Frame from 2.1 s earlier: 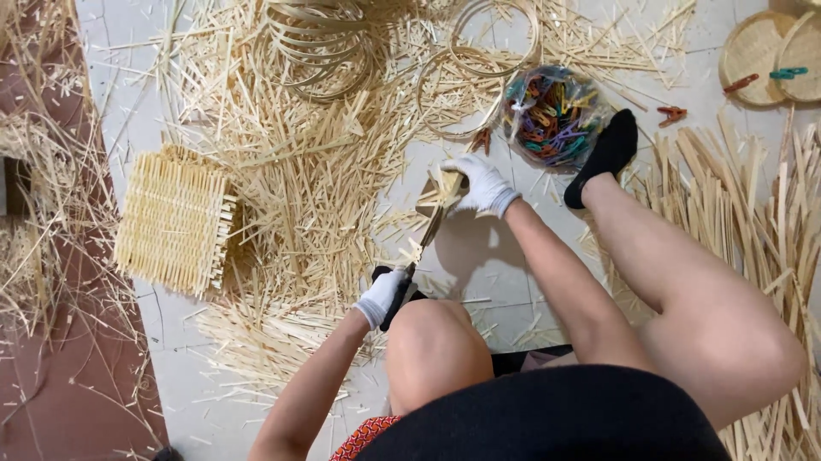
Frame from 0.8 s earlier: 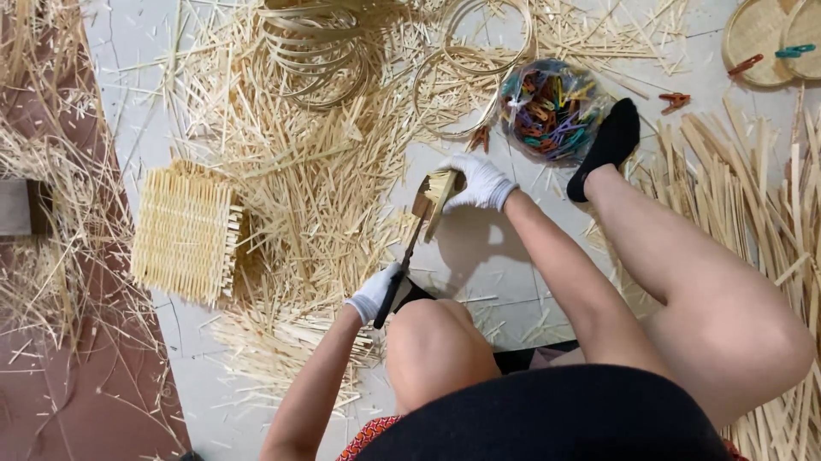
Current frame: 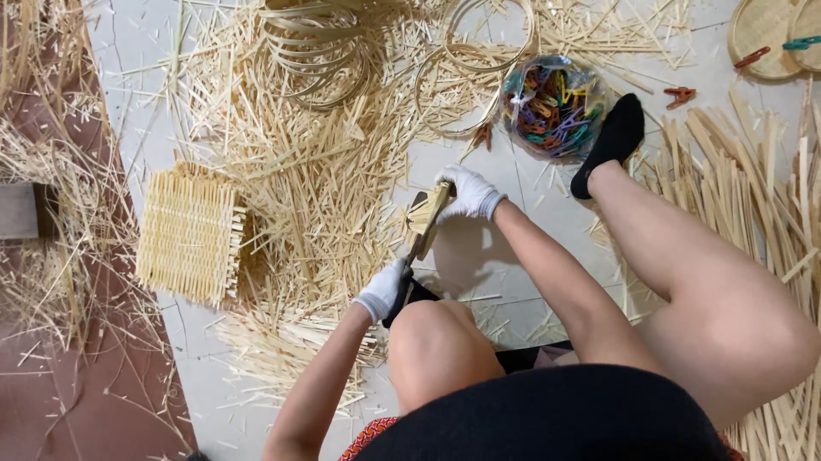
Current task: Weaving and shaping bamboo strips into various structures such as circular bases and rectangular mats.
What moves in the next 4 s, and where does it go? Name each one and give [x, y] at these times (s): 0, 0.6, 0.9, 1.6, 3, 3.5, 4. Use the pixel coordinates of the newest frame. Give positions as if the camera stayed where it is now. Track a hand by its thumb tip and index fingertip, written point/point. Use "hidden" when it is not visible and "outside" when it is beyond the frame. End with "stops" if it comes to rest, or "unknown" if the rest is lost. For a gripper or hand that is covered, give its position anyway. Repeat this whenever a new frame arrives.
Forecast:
large metal scissors: [412, 256] [415, 256] [408, 264] [401, 262] [402, 298] [327, 303] [316, 308]
round wooden template with block handle: [427, 209] [427, 210] [427, 199] [423, 205] [458, 196] [411, 302] [411, 302]
left hand: [410, 282]/[406, 269] [409, 279]/[407, 275] [399, 268]/[406, 282] [397, 274]/[405, 280] [397, 311]/[381, 309] [340, 294]/[326, 287] [311, 379]/[307, 374]
right hand: [439, 220]/[437, 184] [441, 222]/[440, 184] [443, 212]/[440, 178] [438, 223]/[432, 189] [488, 228]/[483, 190] [519, 179]/[526, 140] unknown

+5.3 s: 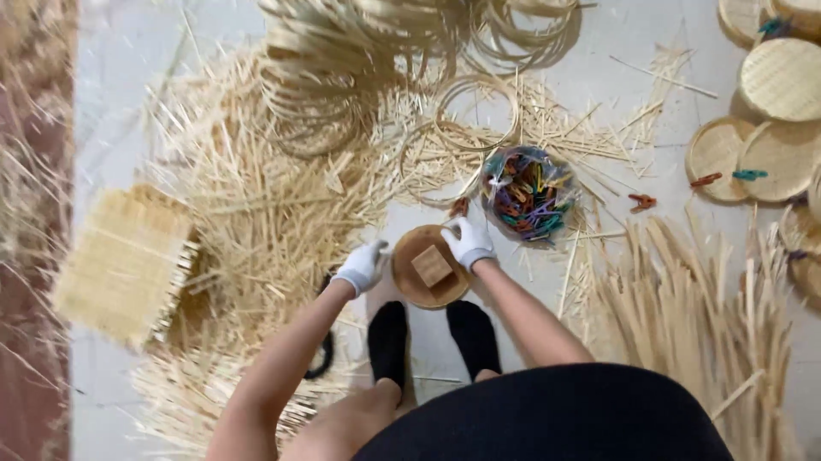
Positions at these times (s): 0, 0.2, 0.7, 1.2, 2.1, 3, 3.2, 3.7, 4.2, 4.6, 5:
round wooden template with block handle: [430, 266] [426, 275] [420, 270] [420, 277] [392, 248] [294, 223] stops
round woven bamboo tray: hidden hidden [418, 233] [418, 236] [438, 277] [423, 262] [426, 272] [425, 275] [428, 278] [425, 271] [425, 278]
left hand: [387, 260]/[386, 251] [396, 245]/[393, 244] [404, 228]/[405, 238] [405, 229]/[410, 239] [401, 254]/[393, 221] [403, 229]/[399, 231] [402, 238]/[399, 238] [407, 238]/[405, 237] [407, 245]/[403, 245] [407, 235]/[405, 232] [399, 249]/[397, 247]
right hand: [442, 232]/[453, 227] [440, 236]/[444, 237] [434, 230]/[438, 236] [437, 232]/[435, 238] [444, 235]/[448, 235] [443, 232]/[441, 225] [455, 260]/[460, 253] [431, 236]/[430, 231] [429, 238]/[431, 237] [446, 240]/[444, 236] [423, 233]/[427, 234]

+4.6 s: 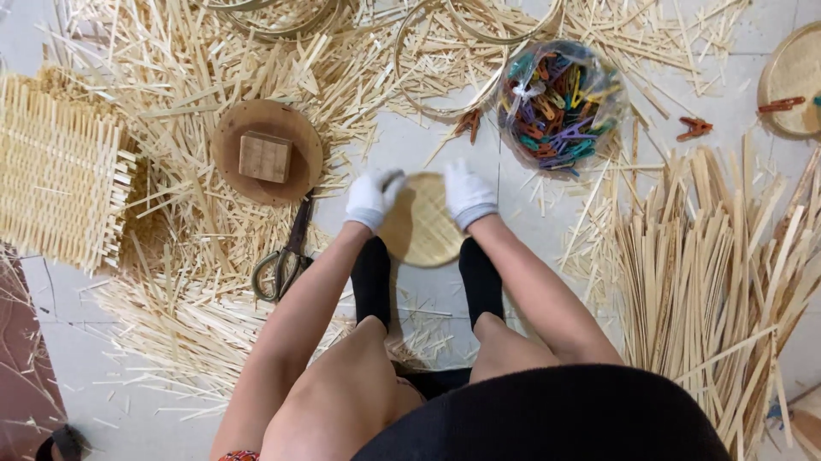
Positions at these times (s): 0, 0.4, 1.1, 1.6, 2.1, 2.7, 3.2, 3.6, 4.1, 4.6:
round woven bamboo tray: [423, 220] [423, 228] [439, 211] [443, 208] [446, 214] [436, 232] stops
long thin bamboo strip: hidden hidden hidden hidden [681, 219] [538, 172] [541, 177] [538, 169] [528, 206] [520, 213]
left hand: [403, 179]/[400, 173] [393, 192]/[391, 188] [403, 207]/[396, 202] [414, 193]/[404, 182] [406, 195]/[404, 182] [402, 204]/[400, 197] [403, 212]/[407, 189] [410, 207]/[407, 195] [411, 200]/[409, 197] [408, 198]/[407, 191]
right hand: [451, 183]/[449, 176] [423, 176]/[428, 175] [593, 207]/[594, 202] [684, 290]/[698, 293] [659, 216]/[676, 208] [460, 186]/[462, 182] [449, 189]/[452, 184] [443, 184]/[446, 183] [444, 197]/[447, 187] [441, 192]/[442, 186]

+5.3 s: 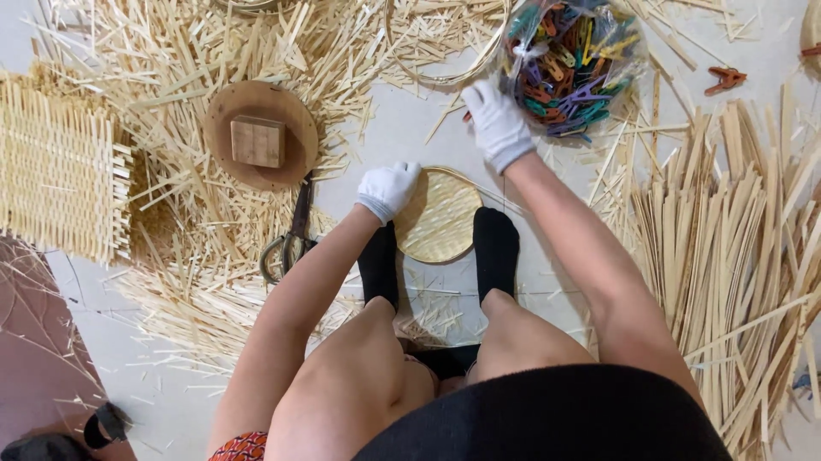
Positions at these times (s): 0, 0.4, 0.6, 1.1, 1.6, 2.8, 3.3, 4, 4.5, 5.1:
round woven bamboo tray: [435, 214] [430, 215] [427, 216] [460, 184] [453, 194] [435, 210] [433, 198] stops
long thin bamboo strip: [513, 200] [522, 201] [524, 211] [535, 71] [523, 150] [543, 226] [501, 161] [514, 204] [458, 154] [427, 151]
orange-red clothespin: [470, 110] [438, 158] [437, 165] [414, 176] [408, 203] [398, 242] [453, 249] [457, 247] hidden hidden
left hand: [408, 177]/[412, 169] [408, 178]/[409, 172] [410, 178]/[409, 173] [393, 170]/[392, 170] [412, 174]/[405, 171] [421, 166]/[429, 158] [394, 191]/[385, 166] [427, 155]/[431, 146] [395, 195]/[385, 178] [407, 176]/[409, 153]
right hand: [473, 111]/[465, 93] [436, 164]/[437, 155] [434, 172]/[435, 161] [447, 130]/[441, 131] [487, 149]/[493, 146] [446, 165]/[446, 158] [459, 164]/[463, 154] [454, 157]/[461, 153] [456, 149]/[462, 142] [459, 151]/[456, 146]

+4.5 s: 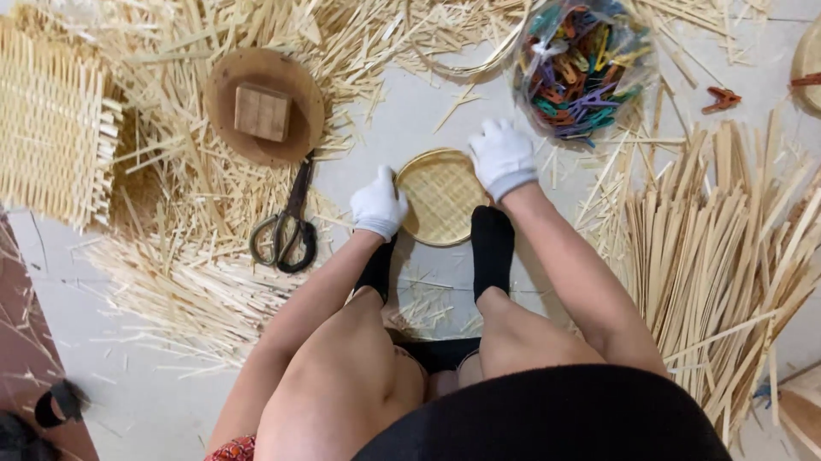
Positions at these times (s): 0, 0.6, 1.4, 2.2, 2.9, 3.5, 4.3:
round woven bamboo tray: [441, 197] [436, 195] [431, 205] [434, 206] [435, 200] [433, 208] [429, 214]
long thin bamboo strip: [468, 154] [437, 148] [426, 160] [434, 160] [436, 152] [431, 162] hidden
left hand: [400, 189]/[391, 172] [415, 171]/[419, 148] [403, 176]/[403, 166] [410, 168]/[406, 168] [420, 160]/[412, 162] [412, 172]/[406, 169] [404, 175]/[406, 171]
right hand: [468, 148]/[473, 142] [468, 152]/[465, 146] [445, 162]/[446, 160] [450, 160]/[453, 163] [450, 162]/[453, 159] [442, 175]/[450, 165] [449, 170]/[446, 158]

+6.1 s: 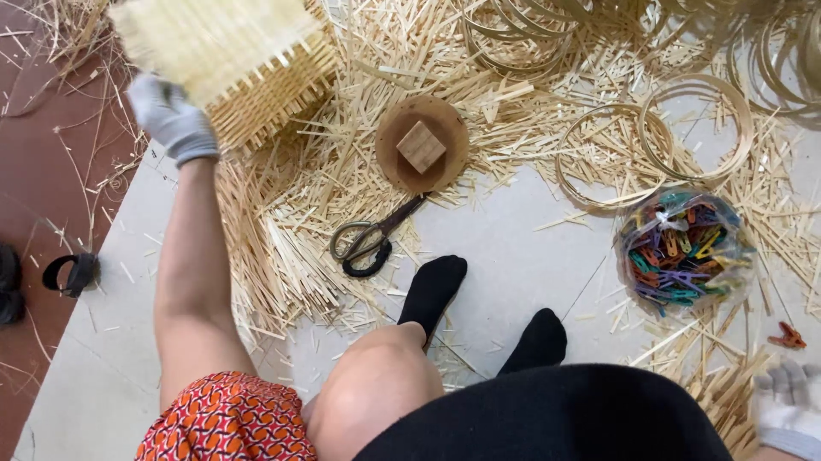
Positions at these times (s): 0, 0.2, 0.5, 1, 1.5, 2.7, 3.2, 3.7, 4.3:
large metal scissors: [375, 236] [375, 236] [375, 236] [375, 236] [375, 236] [375, 236] [375, 236] [386, 216] [376, 223]
round wooden template with block handle: [422, 145] [422, 145] [422, 145] [422, 145] [505, 266] [511, 265] [516, 266] [498, 267] [492, 269]
square woven bamboo mat: [218, 36] [321, 53] [553, 235] [516, 259] [504, 272] [504, 262] [514, 267] [517, 262] [510, 264]
left hand: [179, 89]/[184, 86] [246, 81]/[250, 92] [450, 261]/[465, 253] [460, 177]/[464, 114] [513, 279]/[536, 241] [517, 289]/[546, 248] [519, 288]/[547, 245] [438, 236]/[432, 232] [377, 229]/[380, 227]

